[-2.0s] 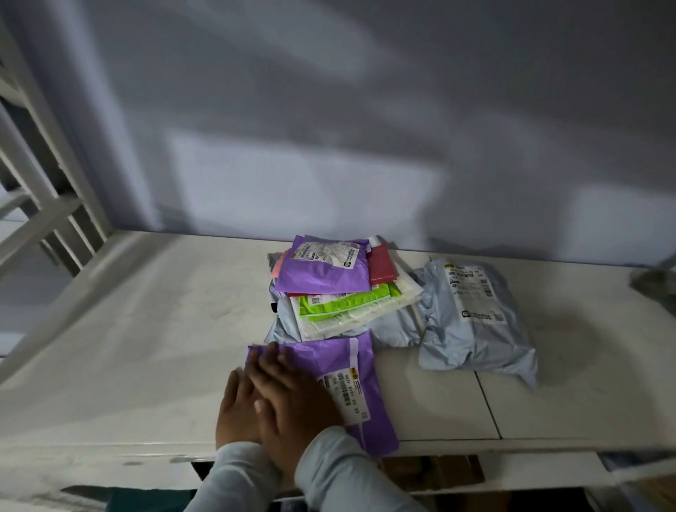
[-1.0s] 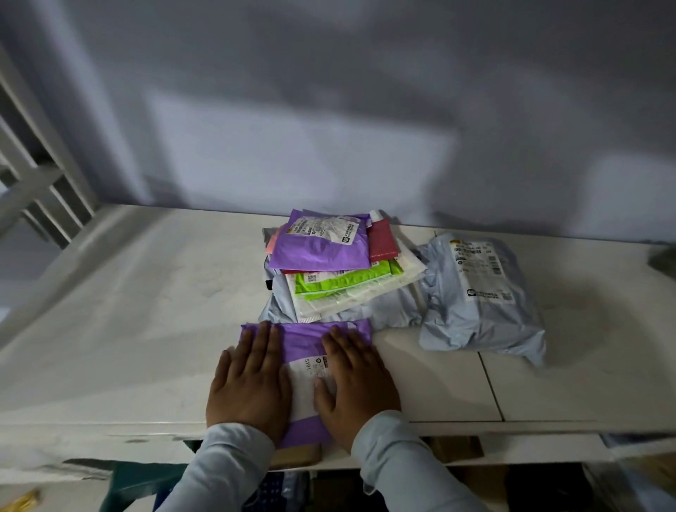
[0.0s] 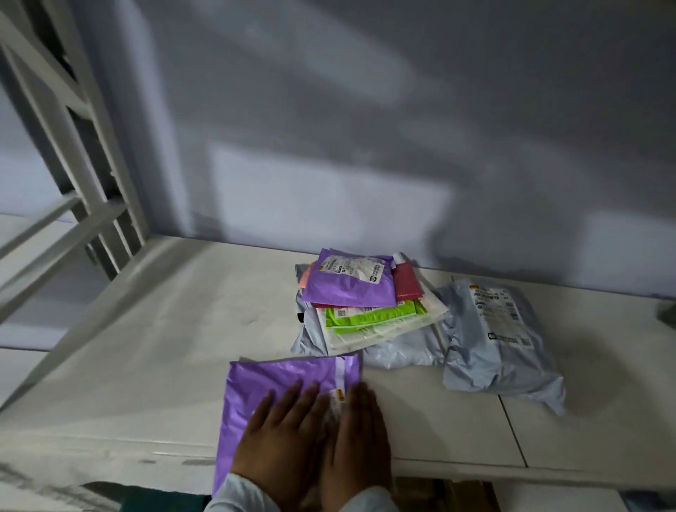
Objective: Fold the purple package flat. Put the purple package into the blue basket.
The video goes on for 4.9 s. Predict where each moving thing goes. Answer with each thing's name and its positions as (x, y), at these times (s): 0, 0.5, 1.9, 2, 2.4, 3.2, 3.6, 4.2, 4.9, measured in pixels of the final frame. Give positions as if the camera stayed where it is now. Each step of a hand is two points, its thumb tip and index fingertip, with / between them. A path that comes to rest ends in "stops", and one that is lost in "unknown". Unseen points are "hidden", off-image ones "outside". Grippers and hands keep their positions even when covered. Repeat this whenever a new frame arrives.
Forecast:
large purple mailer: (285, 418) (197, 349) (199, 334) (197, 319) (153, 361) outside outside outside outside
left hand: (323, 424)/(324, 413) (226, 348)/(236, 319) (231, 351)/(237, 315) (208, 338)/(214, 301) (24, 380)/(111, 354) outside outside outside outside
right hand: (339, 406)/(354, 386) (242, 360)/(251, 332) (352, 363)/(344, 341) (339, 373)/(329, 352) (236, 403)/(238, 396) outside outside outside outside

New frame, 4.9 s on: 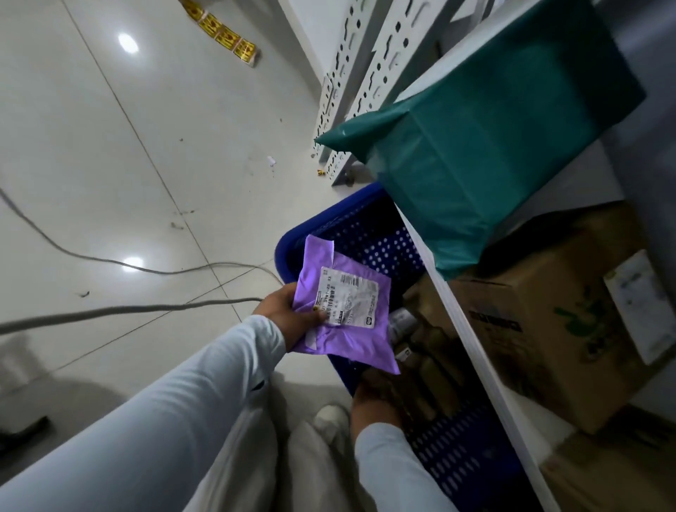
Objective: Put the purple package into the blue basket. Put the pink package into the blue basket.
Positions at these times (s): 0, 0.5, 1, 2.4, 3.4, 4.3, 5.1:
large purple mailer: (344, 305) (332, 337) (342, 334) (344, 295) stops
crumpled pink mailer: hidden hidden hidden hidden hidden (407, 300) (335, 347)
blue plastic basket: (407, 364) (377, 375) (358, 383) stops
left hand: (326, 314)/(320, 293) (311, 346)/(313, 330) (316, 312)/(317, 301) outside/(494, 497) unknown

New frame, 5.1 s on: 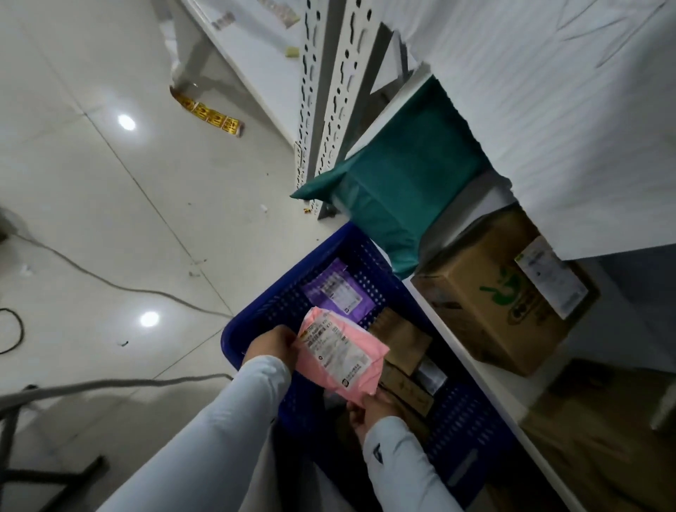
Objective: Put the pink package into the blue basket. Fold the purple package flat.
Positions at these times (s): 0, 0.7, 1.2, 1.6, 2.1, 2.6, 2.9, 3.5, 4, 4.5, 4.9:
crumpled pink mailer: (338, 354) (349, 289) stops
left hand: (295, 340)/(299, 339) (318, 336)/(314, 333) (354, 342)/(348, 341) (557, 349)/(510, 330) unknown
right hand: (361, 406)/(355, 394) (369, 363)/(360, 369) (402, 383)/(391, 384) (572, 403)/(548, 414) unknown

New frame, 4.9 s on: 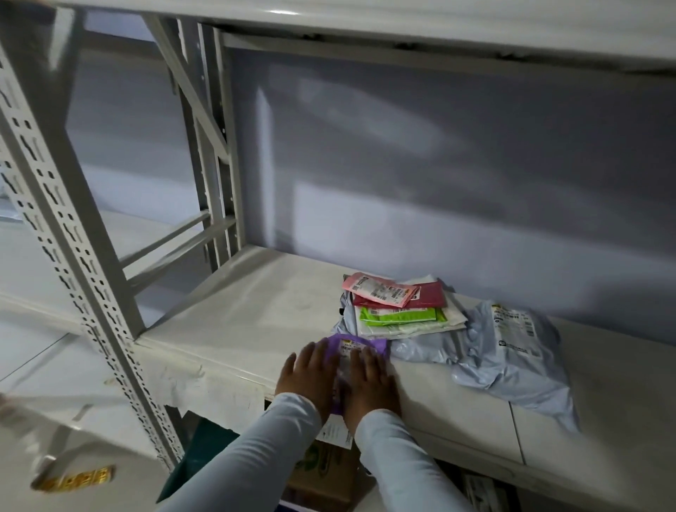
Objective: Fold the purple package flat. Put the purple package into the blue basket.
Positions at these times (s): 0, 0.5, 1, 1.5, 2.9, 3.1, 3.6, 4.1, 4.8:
small purple mailer: (344, 367) (346, 366) (348, 366) (318, 401) outside outside outside outside outside
left hand: (341, 383)/(336, 342) (343, 375)/(338, 342) (339, 371)/(333, 340) (305, 395)/(286, 410) outside outside outside outside outside
right hand: (344, 382)/(355, 346) (344, 387)/(348, 370) (344, 387)/(347, 366) (328, 409)/(325, 386) outside outside outside outside outside

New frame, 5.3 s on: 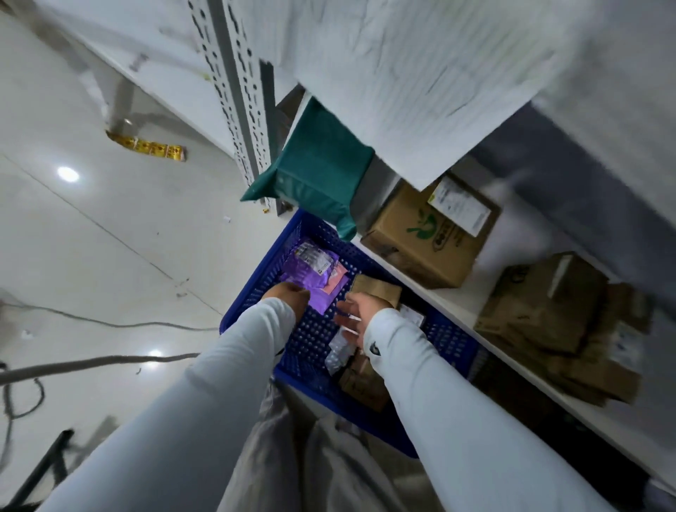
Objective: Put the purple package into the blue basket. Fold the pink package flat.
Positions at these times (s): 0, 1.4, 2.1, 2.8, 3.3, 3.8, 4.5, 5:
left hand: (305, 294)/(308, 298) outside outside outside outside outside outside outside
right hand: (346, 295)/(338, 300) outside outside outside outside outside outside outside

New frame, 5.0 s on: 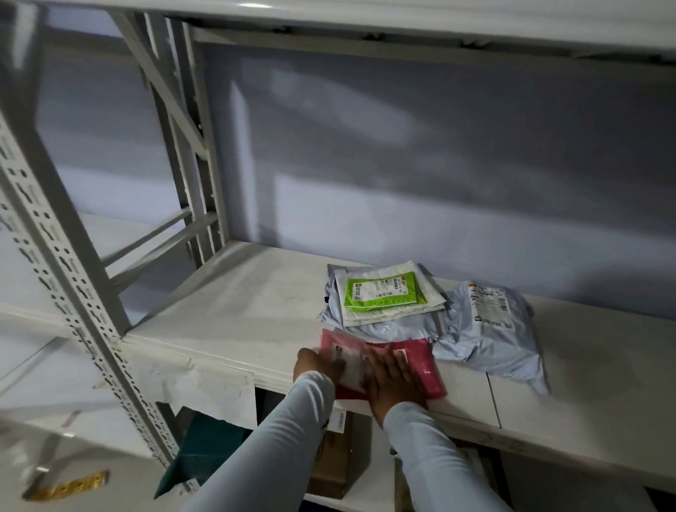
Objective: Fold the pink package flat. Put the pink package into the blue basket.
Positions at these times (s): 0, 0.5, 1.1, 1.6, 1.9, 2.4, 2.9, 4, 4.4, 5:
flat pink mailer: (354, 364) (360, 372) (270, 382) (202, 511) outside outside outside hidden hidden hidden
dark red mailer: (412, 366) (401, 362) (389, 371) outside outside outside outside outside outside outside
left hand: (340, 358)/(319, 360) (336, 371)/(327, 381) (244, 400)/(243, 394) outside outside outside outside outside outside outside
right hand: (362, 368)/(372, 346) (397, 373)/(404, 347) (339, 377)/(337, 383) outside/(233, 511) outside outside outside outside outside outside

